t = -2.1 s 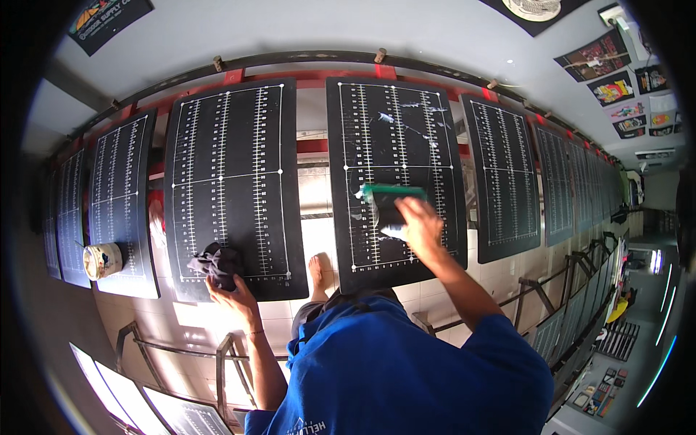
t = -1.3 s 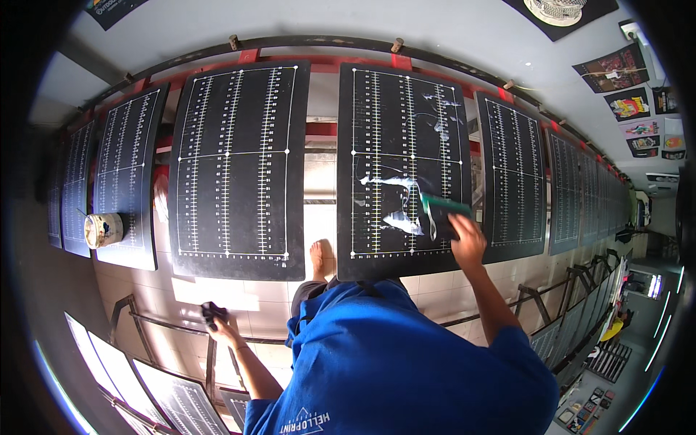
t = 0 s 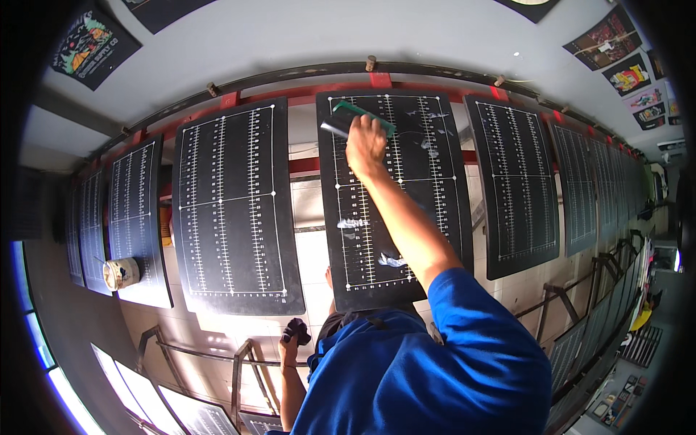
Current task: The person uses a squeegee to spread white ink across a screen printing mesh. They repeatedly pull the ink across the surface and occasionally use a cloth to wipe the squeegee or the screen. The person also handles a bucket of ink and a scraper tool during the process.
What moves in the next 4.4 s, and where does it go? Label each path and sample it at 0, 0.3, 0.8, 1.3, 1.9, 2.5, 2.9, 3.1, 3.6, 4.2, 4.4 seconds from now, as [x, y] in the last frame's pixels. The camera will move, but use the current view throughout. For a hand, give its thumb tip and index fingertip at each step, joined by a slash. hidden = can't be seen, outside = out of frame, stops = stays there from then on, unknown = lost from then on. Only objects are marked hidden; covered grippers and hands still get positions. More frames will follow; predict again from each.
green-bladed squeegee with black handle: [355, 121] [413, 148] [379, 118] [428, 227] [427, 123] [410, 273] [424, 270] [425, 253] [373, 259] [383, 293] [397, 289]
dark crumpled cloth: [297, 331] [301, 328] [301, 326] [306, 311] [291, 336] [273, 303] [242, 319] [243, 313] [245, 300] [254, 313] [262, 309]
left hand: [297, 333]/[297, 331] [302, 326]/[302, 325] [302, 325]/[302, 320] [306, 315]/[301, 315] [293, 339]/[289, 337] [269, 293]/[267, 290] [247, 318]/[244, 317] [244, 315]/[243, 317] [243, 294]/[244, 289] [253, 312]/[254, 314] [261, 310]/[262, 312]
right hand: [357, 131]/[360, 125] [418, 163]/[419, 149] [401, 119]/[384, 112] [444, 246]/[434, 226] [446, 138]/[435, 119] [410, 293]/[417, 273] [414, 290]/[429, 273] [423, 274]/[435, 263] [377, 275]/[374, 257] [404, 308]/[392, 292] [413, 303]/[402, 287]

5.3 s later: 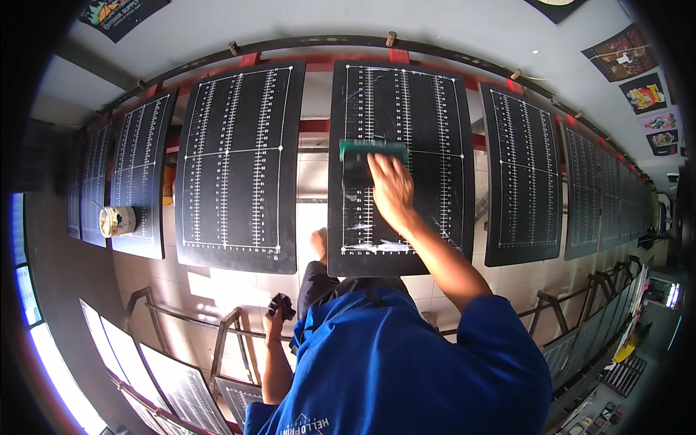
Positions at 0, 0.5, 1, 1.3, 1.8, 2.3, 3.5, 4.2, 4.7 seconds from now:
green-bladed squeegee with black handle: [371, 161] [370, 153] [365, 79] [440, 106] [402, 88] [440, 153] [430, 231] [410, 133] [415, 112]
dark crumpled cloth: [281, 306] [276, 295] [277, 295] [281, 294] [280, 293] hidden [297, 262] [288, 325] [300, 305]
left hand: [280, 305]/[282, 310] [276, 292]/[275, 294] [273, 283]/[272, 287] [277, 277]/[277, 279] [277, 279]/[277, 281] [280, 272]/[281, 274] [296, 259]/[298, 253] [288, 324]/[288, 323] [298, 306]/[300, 308]
right hand: [380, 175]/[374, 156] [376, 174]/[377, 149] [358, 87]/[370, 81] [430, 114]/[442, 110] [425, 95]/[408, 82] [455, 178]/[449, 150] [438, 256]/[435, 231] [431, 144]/[421, 132] [427, 128]/[423, 106]

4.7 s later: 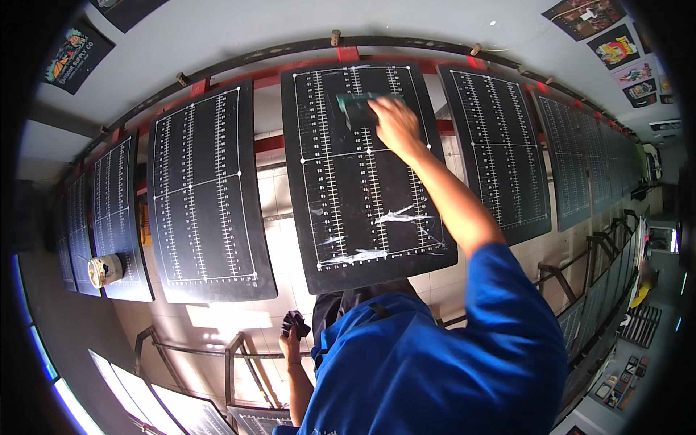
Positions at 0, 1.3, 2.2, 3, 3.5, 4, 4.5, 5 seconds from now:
green-bladed squeegee with black handle: [365, 110] [352, 87] [397, 232] [329, 205] [332, 173] [217, 190] [214, 220] [315, 176]
dark crumpled cloth: [295, 324] [278, 334] [223, 308] [212, 303] [215, 318] [217, 326] [218, 321] [230, 327]
left hand: [293, 326]/[296, 327] [275, 336]/[279, 336] [222, 305]/[226, 303] [212, 298]/[214, 299] [213, 315]/[218, 313] [215, 325]/[221, 324] [216, 319]/[221, 322] [226, 323]/[231, 323]
right hand: [382, 124]/[373, 102] [374, 96]/[367, 88] [408, 260]/[411, 237] [327, 226]/[338, 225] [337, 184]/[336, 178] [217, 187]/[223, 185] [217, 235]/[220, 229] [326, 199]/[337, 179]

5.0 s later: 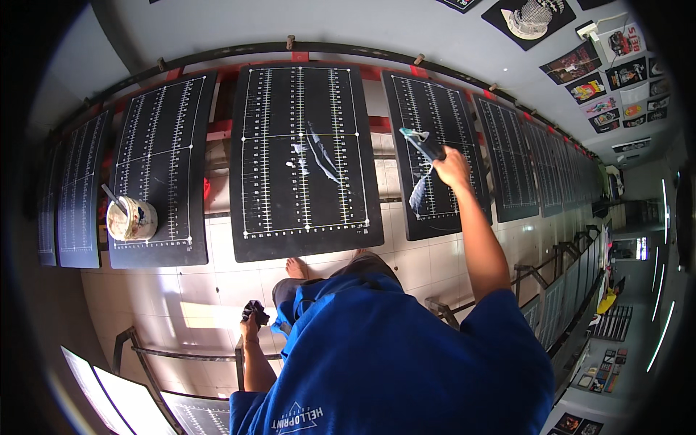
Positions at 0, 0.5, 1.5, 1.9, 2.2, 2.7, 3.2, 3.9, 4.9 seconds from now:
green-bladed squeegee with black handle: [424, 146] [424, 150] [410, 165] [417, 121] [418, 194] [454, 215] [460, 167] [313, 204] [489, 206]
dark crumpled cloth: [256, 313] [306, 292] [381, 288] [376, 299] [388, 266] [419, 246] [410, 255] [351, 279] [416, 264]
left hand: [252, 308]/[254, 310] [307, 293]/[306, 293] [383, 290]/[379, 289] [379, 299]/[375, 299] [388, 272]/[386, 268] [418, 248]/[416, 243] [409, 259]/[408, 254] [352, 283]/[349, 279] [417, 267]/[414, 264]
right hand: [434, 162]/[438, 151] [438, 163]/[437, 153] [429, 169]/[418, 160] [431, 123]/[424, 116] [432, 194]/[421, 187] [467, 209]/[457, 210] [475, 164]/[465, 160] [330, 200]/[327, 191] [500, 195]/[490, 201]

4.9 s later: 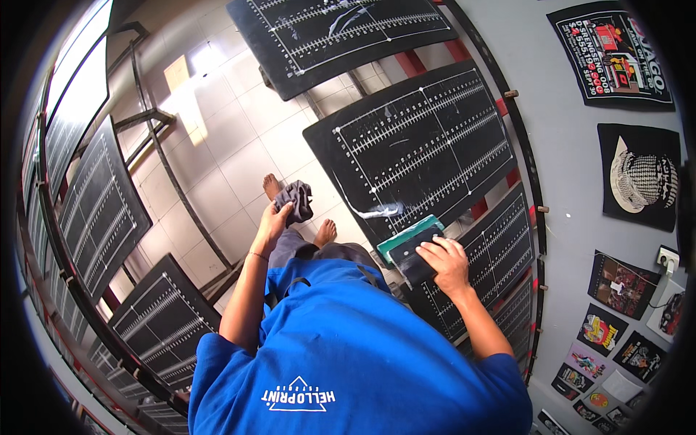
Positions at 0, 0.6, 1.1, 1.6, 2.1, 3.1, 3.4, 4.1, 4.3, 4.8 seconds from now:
green-bladed squeegee with black handle: [412, 249] [360, 158] [357, 150] [376, 181] [379, 132] [348, 141] [353, 146] [412, 170] [420, 143] [329, 35]
dark crumpled cloth: [294, 201] [292, 231] [301, 226] [298, 192] [307, 162] [309, 171] [313, 167] [297, 197] [284, 199] [265, 184]
left hand: [290, 202]/[293, 200] [289, 235]/[292, 231] [297, 231]/[300, 226] [294, 194]/[300, 187] [303, 162]/[308, 161] [304, 168]/[297, 162] [312, 167]/[301, 157] [290, 200]/[286, 193] [281, 202]/[280, 197] [260, 186]/[260, 182]
right hand: [436, 256]/[421, 245] [382, 167]/[368, 154] [378, 161]/[364, 146] [401, 188]/[389, 172] [378, 159]/[393, 150] [375, 156]/[362, 136] [381, 159]/[362, 142] [435, 171]/[430, 164] [439, 143]/[427, 134] [341, 33]/[348, 33]

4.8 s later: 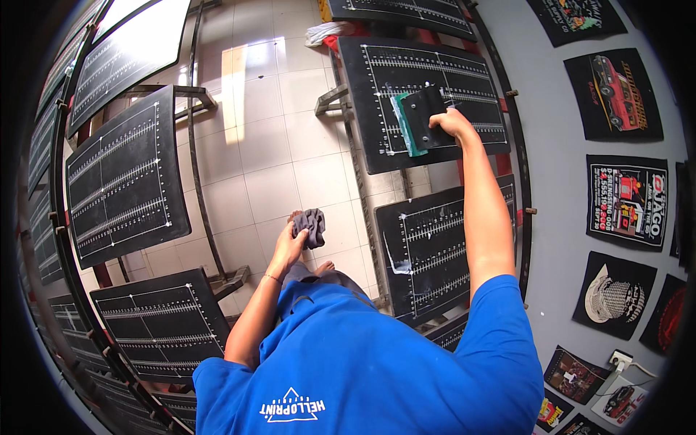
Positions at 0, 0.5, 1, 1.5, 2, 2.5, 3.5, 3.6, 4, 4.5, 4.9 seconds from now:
green-bladed squeegee with black handle: [421, 121] [450, 163] [410, 228] [429, 311] [457, 267] [465, 271] [422, 268] [428, 301] [415, 277] [456, 215] [420, 88]
dark crumpled cloth: [310, 227] [278, 218] [268, 245] [264, 270] [248, 243] [255, 172] [296, 95] [302, 90] [290, 83] [290, 86] [256, 87]
left hand: [306, 229]/[304, 223] [278, 220]/[274, 215] [267, 244]/[262, 239] [264, 271]/[256, 264] [246, 240]/[242, 233] [253, 168]/[253, 166] [303, 94]/[297, 100] [315, 88]/[309, 95] [297, 82]/[300, 84] [296, 82]/[298, 86] [263, 80]/[266, 85]
right hand: [433, 126]/[435, 125] [468, 178]/[466, 165] [428, 241]/[421, 229] [446, 316]/[439, 309] [457, 286]/[467, 273] [454, 288]/[470, 279] [409, 283]/[422, 278] [412, 311]/[425, 309] [398, 280]/[404, 285] [450, 221]/[456, 218] [411, 101]/[421, 98]

